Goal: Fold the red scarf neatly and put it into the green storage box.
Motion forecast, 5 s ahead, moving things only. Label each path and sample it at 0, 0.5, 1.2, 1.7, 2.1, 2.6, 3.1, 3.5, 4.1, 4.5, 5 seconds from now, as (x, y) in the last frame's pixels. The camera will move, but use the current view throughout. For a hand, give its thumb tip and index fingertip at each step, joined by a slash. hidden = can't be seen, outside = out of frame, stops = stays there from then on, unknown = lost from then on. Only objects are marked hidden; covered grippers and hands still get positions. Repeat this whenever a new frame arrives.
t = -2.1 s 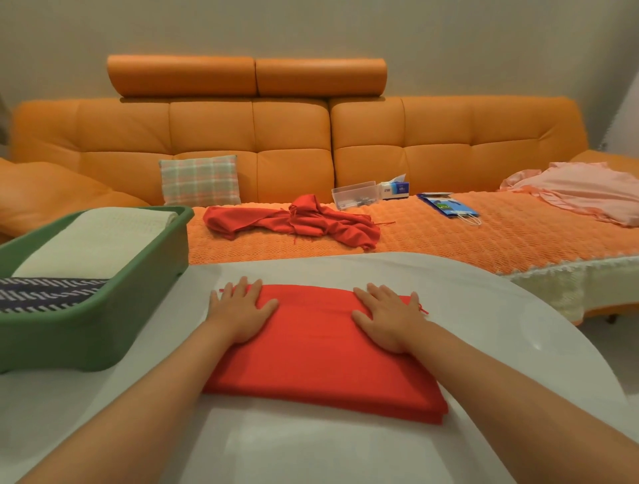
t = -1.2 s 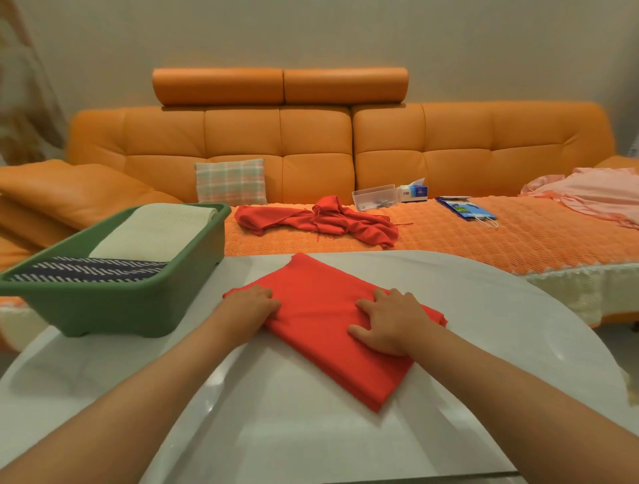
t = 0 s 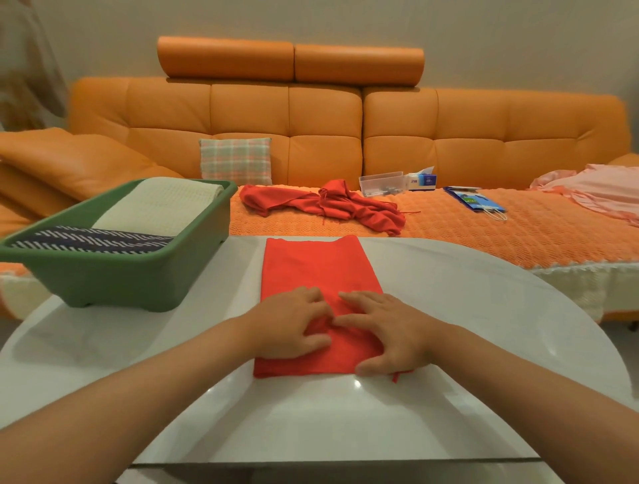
red fringed scarf: (321, 299) (325, 293) (327, 278) (322, 284) (326, 279) (336, 281) (348, 284) (331, 287) (332, 286) (329, 281) (224, 204)
left hand: (329, 338)/(332, 315) (270, 341)/(268, 340) (339, 314)/(343, 289) (320, 325)/(316, 282) (275, 307)/(289, 299) (303, 269)/(289, 256) (339, 272)/(346, 253) (308, 276)/(305, 257) (298, 299)/(319, 262) (292, 277)/(313, 261) (163, 181)/(189, 170)
right hand: (353, 368)/(330, 314) (392, 325)/(391, 327) (376, 271)/(374, 258) (361, 318)/(348, 284) (377, 295)/(377, 299) (387, 252)/(393, 260) (369, 250)/(369, 242) (355, 275)/(357, 257) (360, 306)/(351, 262) (372, 287)/(355, 268) (272, 202)/(251, 178)

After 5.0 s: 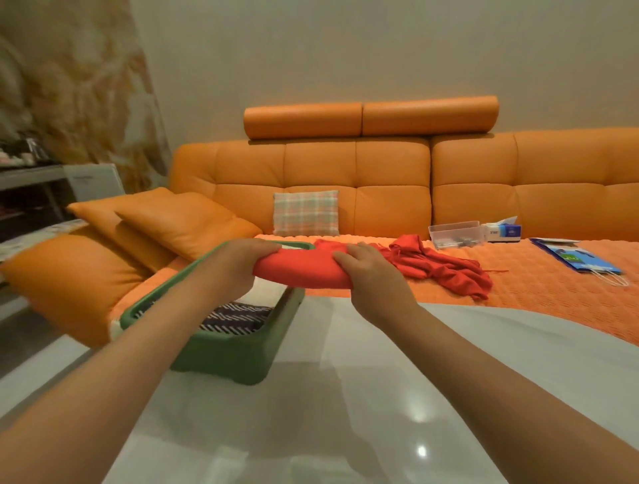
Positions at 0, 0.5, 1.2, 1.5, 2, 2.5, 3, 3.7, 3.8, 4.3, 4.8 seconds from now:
red fringed scarf: (304, 268) (241, 278) (243, 283) (246, 288) (243, 285) (224, 281) stops
red fringed scarf: (414, 261) (414, 261) (414, 261) (414, 261) (414, 261) (414, 261) (414, 261) (402, 252) (405, 248) (425, 288) (429, 360)
left hand: (259, 259)/(281, 246) (190, 283)/(219, 256) (224, 277)/(222, 255) (227, 283)/(225, 267) (229, 278)/(228, 260) (272, 232)/(275, 219) (398, 255)/(400, 247) (418, 275)/(427, 261) (416, 263)/(425, 257) (385, 316)/(402, 322) (362, 427)/(388, 370)
right hand: (358, 279)/(338, 254) (274, 282)/(258, 256) (229, 279)/(254, 257) (226, 290)/(257, 265) (228, 282)/(256, 266) (290, 233)/(292, 237) (432, 271)/(429, 267) (441, 268)/(430, 266) (441, 268)/(432, 259) (449, 323)/(446, 324) (422, 398)/(410, 387)

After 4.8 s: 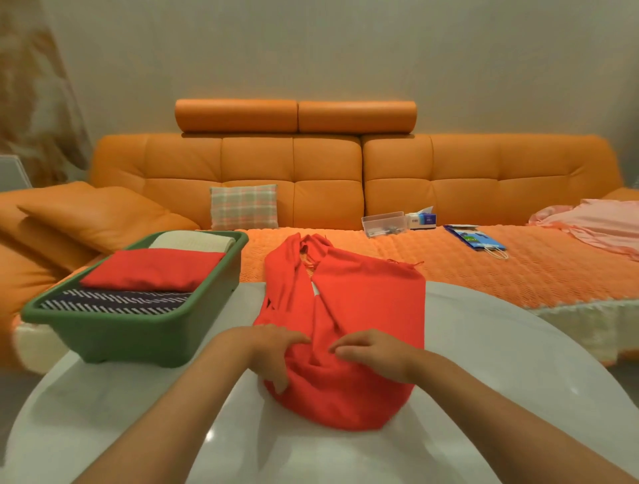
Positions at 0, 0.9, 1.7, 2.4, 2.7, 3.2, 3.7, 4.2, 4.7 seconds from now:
red fringed scarf: (344, 324) (376, 363) (376, 356) (385, 330) (397, 315) (414, 309) (376, 337) (390, 328) (394, 315)
left hand: (283, 386)/(310, 338) (332, 324)/(342, 320) (322, 321)/(308, 323) (315, 288)/(320, 274) (319, 319)/(320, 306) (321, 321)/(326, 328) (319, 332)/(299, 331) (340, 320)/(347, 329) (331, 268)/(333, 274)
right hand: (335, 354)/(327, 348) (397, 335)/(398, 333) (377, 295)/(371, 295) (414, 305)/(424, 269) (358, 353)/(342, 327) (369, 340)/(369, 325) (378, 302)/(379, 318) (388, 277)/(381, 275) (389, 262)/(389, 270)

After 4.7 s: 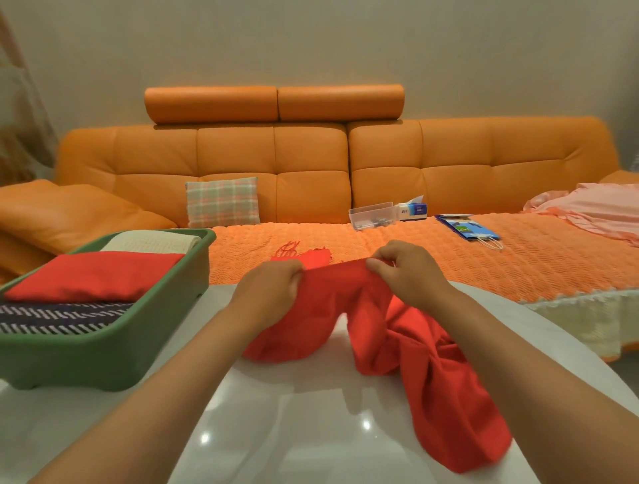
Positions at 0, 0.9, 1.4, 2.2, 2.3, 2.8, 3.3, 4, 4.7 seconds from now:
red fringed scarf: (374, 319) (361, 334) (376, 305) (366, 367) (364, 366) (335, 346) (355, 356) (379, 364) (339, 350)
left hand: (299, 268)/(303, 274) (272, 302)/(285, 273) (275, 316)/(294, 321) (245, 314)/(263, 306) (225, 302)/(248, 299) (232, 233)/(234, 235) (285, 308)/(305, 298) (262, 351)/(268, 348) (208, 274)/(214, 278)
right hand: (367, 259)/(367, 267) (351, 312)/(363, 262) (365, 343)/(346, 343) (313, 337)/(320, 337) (316, 333)/(326, 333) (359, 266)/(362, 288) (340, 327)/(321, 307) (366, 328)/(364, 327) (322, 289)/(323, 292)

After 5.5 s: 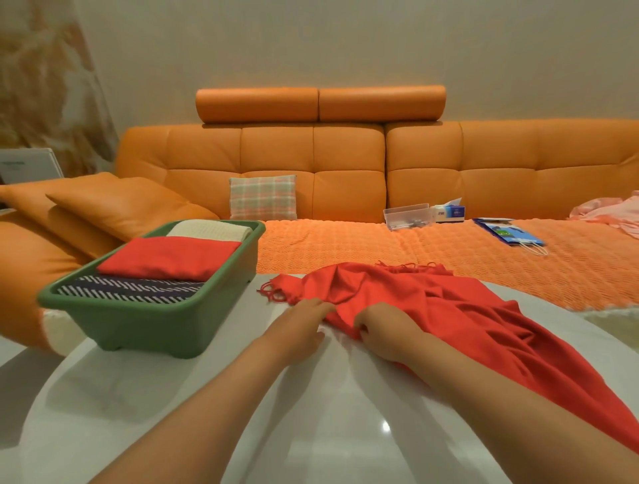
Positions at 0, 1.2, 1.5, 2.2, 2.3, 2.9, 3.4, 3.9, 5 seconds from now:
red fringed scarf: (434, 314) (411, 335) (401, 374) (464, 354) (467, 352) (445, 350) (399, 354) (381, 352) (477, 358)
left hand: (322, 331)/(337, 305) (273, 386)/(286, 379) (297, 368)/(282, 384) (443, 402)/(433, 342) (451, 403)/(442, 346) (321, 376)/(308, 333) (254, 392)/(243, 344) (221, 370)/(199, 352) (401, 377)/(397, 369)
right hand: (362, 331)/(359, 333) (348, 385)/(322, 380) (357, 344)/(335, 345) (474, 344)/(480, 329) (483, 336)/(490, 329) (335, 388)/(328, 349) (250, 337)/(254, 313) (236, 358)/(238, 333) (473, 336)/(472, 314)

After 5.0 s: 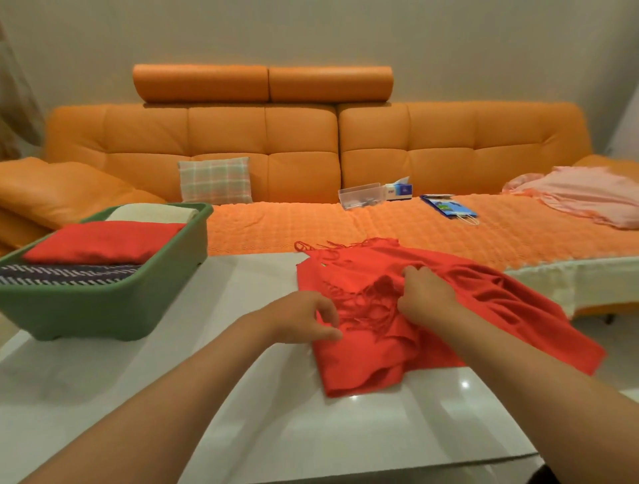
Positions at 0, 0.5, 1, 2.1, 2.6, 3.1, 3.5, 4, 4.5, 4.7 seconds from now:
red fringed scarf: (409, 314) (423, 300) (405, 319) (395, 321) (403, 317) (393, 333) (395, 335) (398, 321) (339, 321) (326, 321)
left hand: (339, 334)/(336, 328) (290, 341)/(306, 340) (296, 371)/(289, 356) (317, 362)/(315, 360) (339, 371)/(323, 349) (377, 385)/(367, 397) (353, 343)/(356, 363) (314, 290)/(316, 280) (248, 289)/(247, 270) (240, 290)/(241, 270)
right hand: (404, 295)/(405, 277) (370, 327)/(357, 304) (329, 389)/(332, 360) (333, 286)/(338, 282) (330, 302)/(344, 289) (386, 282)/(388, 263) (350, 296)/(358, 303) (337, 297)/(330, 282) (281, 286)/(280, 272) (272, 285)/(270, 271)

